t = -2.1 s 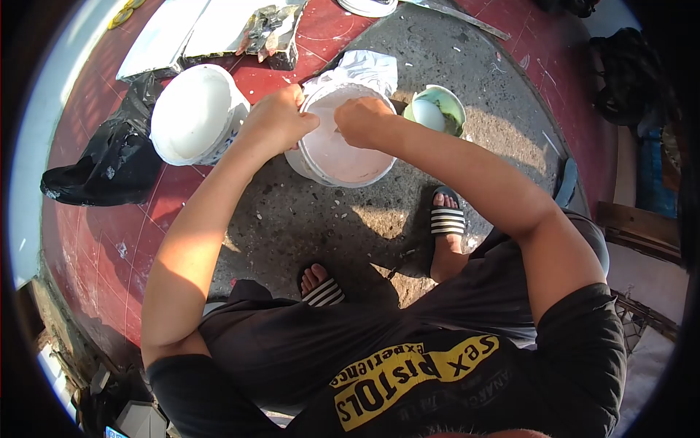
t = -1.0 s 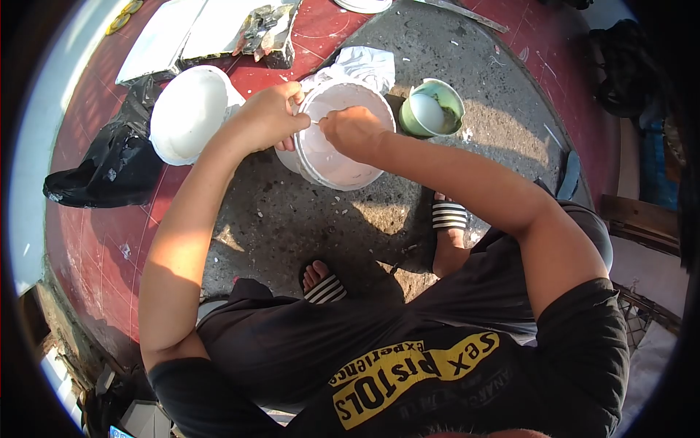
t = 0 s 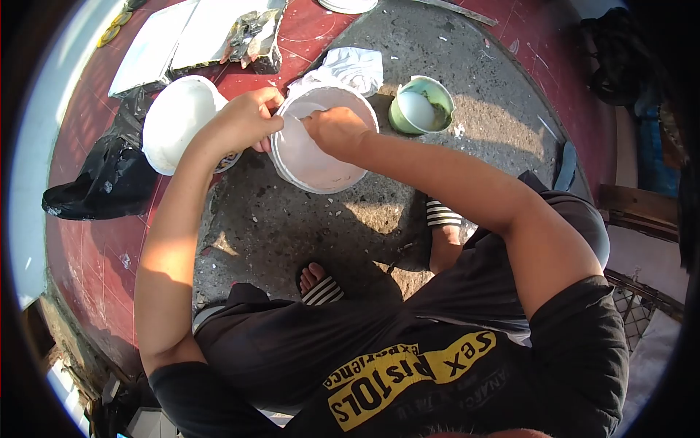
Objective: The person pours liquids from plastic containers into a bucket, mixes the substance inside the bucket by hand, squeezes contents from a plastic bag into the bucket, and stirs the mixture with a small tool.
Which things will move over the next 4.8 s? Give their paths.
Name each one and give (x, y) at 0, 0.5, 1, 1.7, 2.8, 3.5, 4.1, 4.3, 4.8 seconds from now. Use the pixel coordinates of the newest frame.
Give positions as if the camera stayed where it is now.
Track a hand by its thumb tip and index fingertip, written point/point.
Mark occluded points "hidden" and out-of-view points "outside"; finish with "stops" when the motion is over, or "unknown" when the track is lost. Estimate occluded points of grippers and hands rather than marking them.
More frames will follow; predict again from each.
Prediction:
plain white mixing bucket: (323, 140) (321, 140) (320, 140) (318, 134) (301, 145) stops
small wooden-handled stirring tool: (300, 118) (298, 141) (300, 135) (316, 157) hidden hidden hidden hidden (291, 102)
left hand: (281, 122)/(282, 112) (278, 122)/(278, 111) (277, 121)/(277, 113) (274, 124)/(272, 118) (249, 148)/(244, 156) (250, 135)/(241, 148) (242, 56)/(230, 78) (277, 91)/(257, 106) (435, 154)/(428, 126)
right hand: (322, 132)/(318, 130) (323, 147)/(319, 142) (327, 145)/(324, 143) (317, 154)/(320, 149) (322, 142)/(320, 139) (312, 146)/(312, 146) (326, 138)/(327, 139) (326, 140)/(325, 138) (310, 85)/(313, 79)

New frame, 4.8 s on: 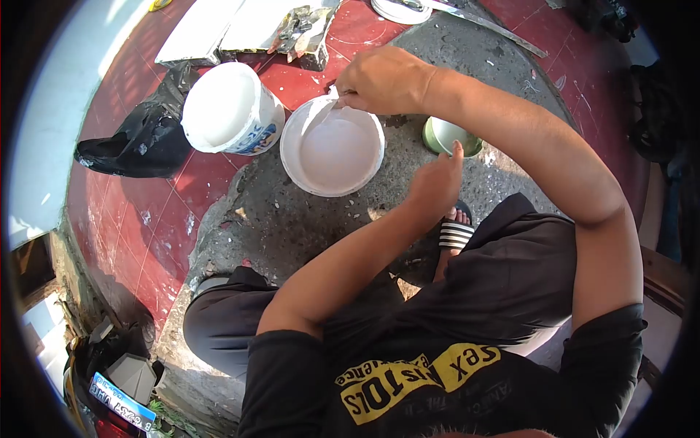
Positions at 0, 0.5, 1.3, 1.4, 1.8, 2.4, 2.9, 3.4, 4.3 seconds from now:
green plastic water scoop: (452, 136) (453, 136) (454, 118) (442, 120) (397, 127) (377, 132) (417, 138) (436, 129) (438, 131)
small wooden-handled stirring tool: (326, 108) (331, 108) (286, 79) (272, 78) (243, 97) (237, 109) (282, 115) hidden hidden
left hand: (457, 180)/(455, 152) (449, 160)/(447, 144) (464, 159)/(455, 143) (460, 163)/(449, 146) (428, 166)/(415, 155) (411, 174)/(399, 163) (426, 181)/(420, 169) (432, 176)/(436, 164) (431, 194)/(432, 180)
right hand: (345, 96)/(350, 90) (349, 102)/(355, 95) (305, 58)/(307, 53) (293, 51)/(297, 48) (253, 73)/(254, 76) (248, 82)/(253, 80) (290, 93)/(296, 84) (340, 138)/(343, 137) (335, 147)/(335, 144)

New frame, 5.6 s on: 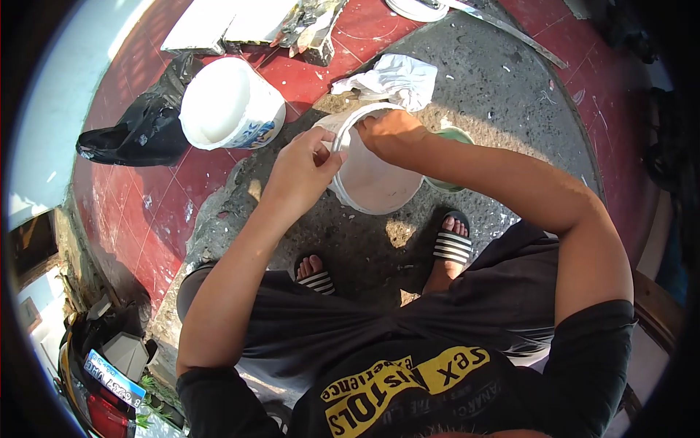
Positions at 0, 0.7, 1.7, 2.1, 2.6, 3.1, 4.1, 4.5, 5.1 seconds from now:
plain white mixing bucket: (370, 164) (378, 161) (370, 156) (369, 154) (372, 159) (373, 158) (351, 154) (348, 154) (341, 148)
small wooden-handled stirring tool: hidden hidden (339, 156) (334, 166) (348, 168) (361, 170) (356, 105) (355, 104) (360, 144)
left hand: (340, 156)/(329, 141) (344, 157)/(335, 144) (332, 150)/(322, 138) (331, 148)/(322, 136) (334, 152)/(324, 140) (336, 153)/(325, 140) (314, 144)/(305, 132) (309, 141)/(301, 132) (298, 138)/(291, 128)
right hand: (379, 137)/(375, 134) (384, 146)/(384, 144) (366, 165)/(362, 161) (359, 172)/(354, 168) (386, 155)/(384, 152) (370, 175)/(382, 180) (371, 96)/(373, 92) (370, 96)/(369, 91) (388, 144)/(386, 142)

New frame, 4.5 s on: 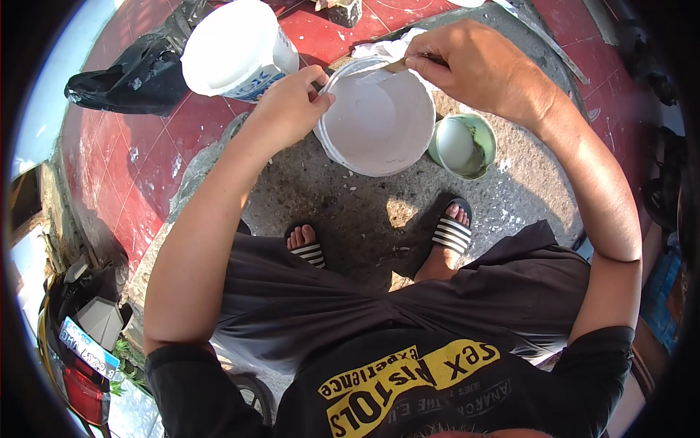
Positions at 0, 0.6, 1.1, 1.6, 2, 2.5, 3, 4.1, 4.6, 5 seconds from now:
plain white mixing bucket: (374, 118) (362, 113) (353, 109) stops
small wooden-handled stirring tool: (390, 67) (381, 112) (378, 84) (375, 54) outside (348, 4) (348, 4) hidden hidden hidden
crumpled white cloth-like bag: (388, 46) (388, 46) (388, 46) (388, 46) (388, 46) (388, 46) (412, 38) hidden hidden (532, 140)
left hand: (329, 97)/(320, 88) (316, 93)/(308, 82) (316, 87)/(298, 82) (312, 91)/(290, 91) (312, 94)/(287, 93) (308, 92)/(287, 90) (321, 83)/(293, 83) (567, 87)/outside (589, 131)/(561, 55) (539, 108)/(538, 110)
right hand: (418, 59)/(415, 54) (417, 116)/(414, 114) (411, 110)/(411, 108) (408, 35)/(414, 48) outside outside/(378, 16) (397, 57)/(398, 37) outside outside outside

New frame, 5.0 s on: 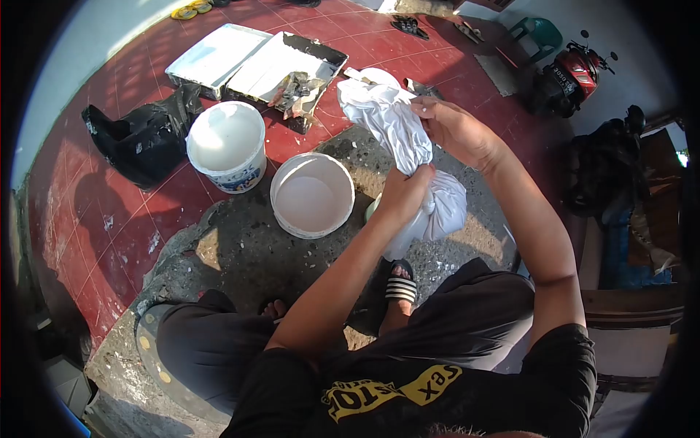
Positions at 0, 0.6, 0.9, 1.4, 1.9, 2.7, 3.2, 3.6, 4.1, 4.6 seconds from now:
crumpled white cloth-like bag: (411, 159) (403, 177) (392, 180) (382, 180) (382, 184) (383, 185) (375, 181) (366, 182) (378, 200) (372, 198)
left hand: (431, 164)/(432, 166) (415, 188)/(418, 186) (405, 192)/(409, 191) (396, 192)/(402, 194) (394, 197)/(400, 201) (393, 193)/(404, 188) (386, 162)/(402, 164) (375, 167)/(391, 169) (359, 168)/(378, 166) (351, 157)/(368, 163)
right hand: (417, 109)/(400, 109) (385, 188)/(380, 182) (376, 185)/(372, 193) (377, 191)/(364, 198) (384, 174)/(356, 181) (378, 171)/(369, 190) (382, 183)/(382, 187) (382, 187)/(379, 188) (374, 194)/(379, 198) (374, 189)/(378, 196)

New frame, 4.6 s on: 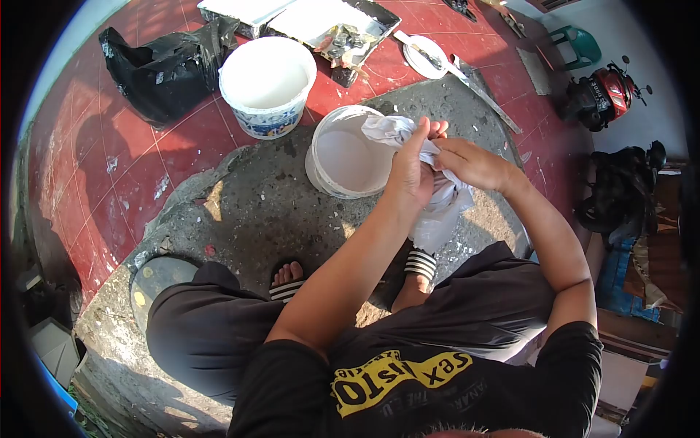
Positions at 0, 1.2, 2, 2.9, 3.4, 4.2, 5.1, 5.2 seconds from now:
crumpled white cloth-like bag: (435, 166) (421, 171) (420, 172) (421, 170) (432, 161) (428, 164) stops
left hand: (421, 119)/(436, 128) (385, 127)/(402, 141) (379, 134)/(395, 141) (382, 137)/(393, 136) (373, 130)/(395, 129) (374, 136)/(388, 133) (375, 138)/(382, 137) (377, 138)/(382, 136)
right hand: (439, 158)/(438, 165) (424, 159)/(421, 168) unknown

